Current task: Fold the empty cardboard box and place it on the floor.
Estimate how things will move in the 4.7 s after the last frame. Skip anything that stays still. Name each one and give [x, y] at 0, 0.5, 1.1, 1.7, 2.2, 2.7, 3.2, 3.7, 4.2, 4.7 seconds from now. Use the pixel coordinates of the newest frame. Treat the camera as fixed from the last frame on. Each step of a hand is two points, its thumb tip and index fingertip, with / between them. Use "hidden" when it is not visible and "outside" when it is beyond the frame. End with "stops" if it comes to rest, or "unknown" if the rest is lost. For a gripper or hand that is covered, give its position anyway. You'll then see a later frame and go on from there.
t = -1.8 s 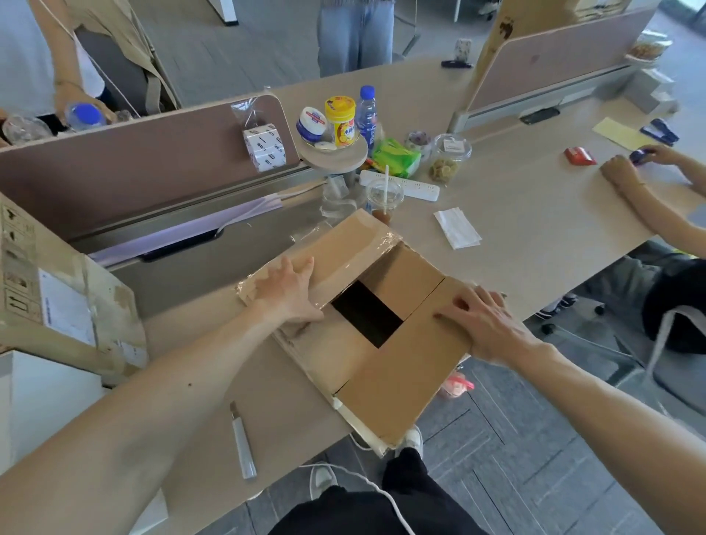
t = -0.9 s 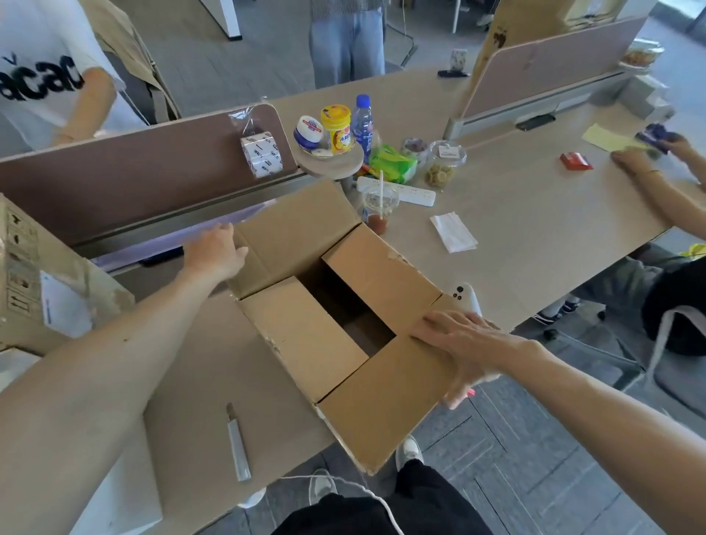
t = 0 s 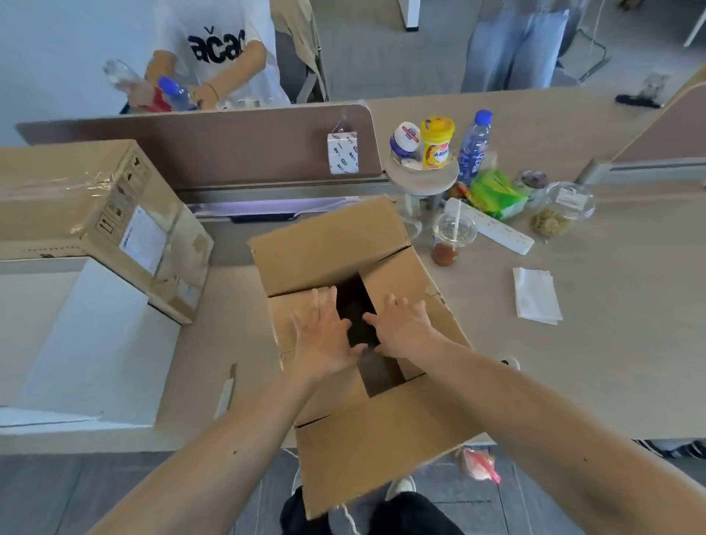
empty brown cardboard box: [362, 347] [364, 345] [363, 344] [347, 321] [335, 302] [325, 291] [315, 300] [328, 324] [316, 325] [292, 318]
left hand: [366, 343]/[351, 330] [331, 330]/[325, 318] [256, 318]/[269, 280] [215, 303]/[241, 242] [206, 294]/[233, 225] [205, 301]/[203, 239] [210, 302]/[161, 238] [253, 334]/[203, 249] [276, 291]/[276, 290] [336, 273]/[299, 216]
right hand: [375, 346]/[369, 316] [389, 330]/[377, 309] [435, 294]/[410, 260] [441, 249]/[425, 209] [459, 226]/[437, 173] [450, 229]/[419, 181] [434, 247]/[405, 195] [403, 198]/[390, 136] [378, 193]/[371, 128] [318, 152]/[334, 120]

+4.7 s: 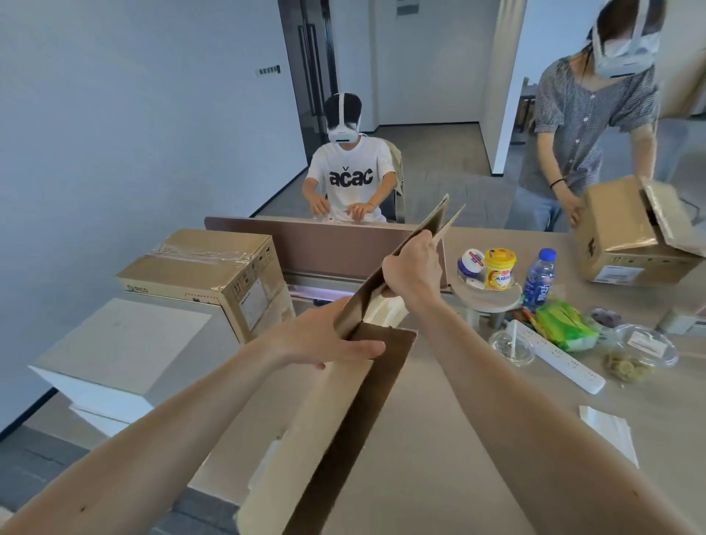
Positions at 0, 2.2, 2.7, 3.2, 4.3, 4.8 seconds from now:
empty brown cardboard box: [347, 375] [175, 246] [83, 293] [17, 307] outside outside
left hand: [387, 344]/[370, 301] [136, 230]/[163, 224] unknown
right hand: [392, 261]/[407, 243] [185, 225]/[231, 190] [133, 221]/[151, 163] [69, 227]/[65, 184] outside outside

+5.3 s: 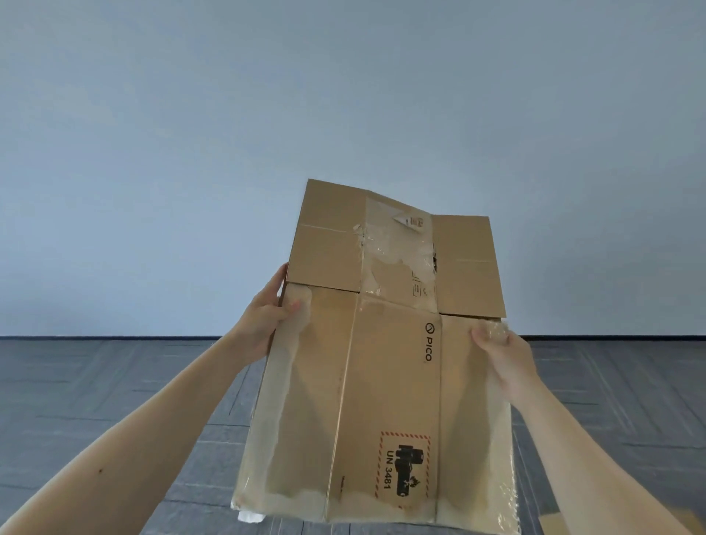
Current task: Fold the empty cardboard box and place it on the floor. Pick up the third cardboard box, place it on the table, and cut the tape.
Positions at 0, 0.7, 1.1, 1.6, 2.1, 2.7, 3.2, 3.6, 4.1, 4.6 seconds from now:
empty brown cardboard box: [384, 359] [372, 324] [386, 357] [384, 383] [382, 382] [383, 380] [381, 357] [381, 357] [381, 357] hidden
left hand: [302, 305]/[303, 265] [324, 307]/[333, 287] [344, 345]/[348, 340] [349, 372]/[351, 365] [350, 375]/[346, 370] [353, 375]/[347, 370] [367, 313]/[368, 315] [417, 260]/[415, 268] [530, 262]/[501, 270] outside
right hand: [470, 325]/[474, 325] [420, 310]/[425, 315] [425, 344]/[425, 346] [415, 372]/[414, 372] [411, 375]/[413, 378] [411, 375]/[419, 370] [424, 320]/[421, 324] [453, 271]/[449, 279] [563, 313]/[549, 328] outside

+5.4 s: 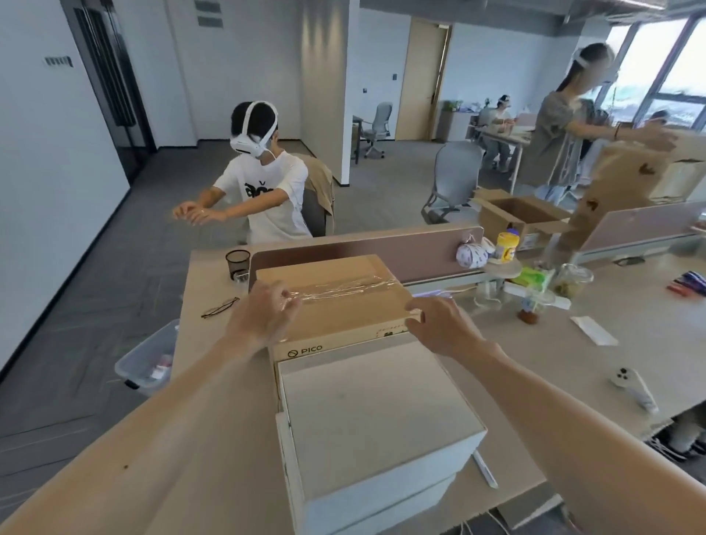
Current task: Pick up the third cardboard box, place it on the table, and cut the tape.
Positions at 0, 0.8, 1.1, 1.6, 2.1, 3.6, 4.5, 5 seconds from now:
taped brown cardboard box: [336, 303] [323, 317] [325, 313] [375, 267] [474, 277] [524, 376] [545, 380] [545, 380]
silver utility knife: [484, 469] [484, 469] [484, 469] [484, 469] [484, 469] [484, 469] [473, 457] [488, 374]
left hand: [302, 296]/[291, 299] [315, 285]/[280, 276] [325, 274]/[286, 267] [366, 235]/[337, 213] [486, 245]/[457, 220] [517, 347]/[482, 336] [473, 443]/[470, 456] [484, 371]/[493, 378]
right hand: [409, 323]/[405, 312] [371, 285]/[381, 273] [378, 281]/[388, 270] [431, 247]/[450, 219] [546, 259]/[565, 239] [558, 342]/[556, 326] [515, 355]/[500, 331] [517, 348]/[503, 338]

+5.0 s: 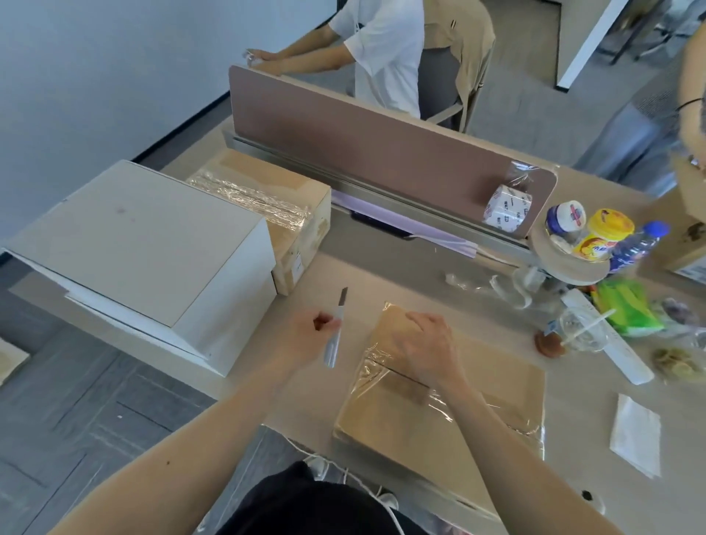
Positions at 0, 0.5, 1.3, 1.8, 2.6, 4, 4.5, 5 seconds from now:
silver utility knife: [335, 329] [381, 347] [397, 364] [391, 363] [393, 366] [436, 390] [461, 401] [479, 409]
left hand: [336, 323]/[329, 335] [386, 329]/[393, 336] [379, 379]/[383, 328] [376, 379]/[379, 329] [380, 381]/[382, 327] [419, 403]/[426, 338] [436, 410]/[445, 345] [450, 422]/[456, 351]
right hand: [395, 334]/[403, 316] [386, 327]/[368, 331] [397, 363]/[398, 367] [392, 361]/[400, 374] [394, 357]/[401, 362] [446, 384]/[453, 389] [474, 395]/[477, 400] [490, 402]/[493, 408]

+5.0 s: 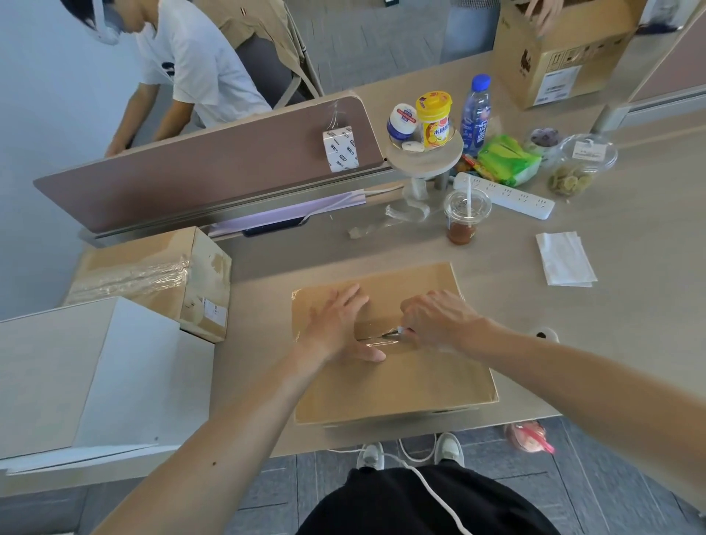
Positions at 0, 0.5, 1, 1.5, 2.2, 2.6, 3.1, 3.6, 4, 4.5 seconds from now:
silver utility knife: [394, 333] [418, 330] [446, 325] [486, 318] [518, 315] [491, 318] [488, 317] [491, 318] [498, 332] [500, 336]
left hand: [383, 358]/[365, 295] [405, 356]/[384, 291] [405, 361]/[389, 290] [404, 360]/[387, 290] [441, 332]/[414, 284] [447, 322]/[437, 271] [444, 332]/[455, 268] [443, 330]/[449, 277] [444, 329]/[446, 281] [453, 335]/[445, 322]
right hand: [402, 321]/[411, 323] [426, 321]/[434, 324] [455, 314]/[459, 316] [488, 306]/[480, 309] [521, 317]/[546, 333] [497, 326]/[513, 345] [499, 331]/[516, 336] [503, 327]/[522, 332] [514, 342]/[538, 342] [512, 349]/[535, 362]

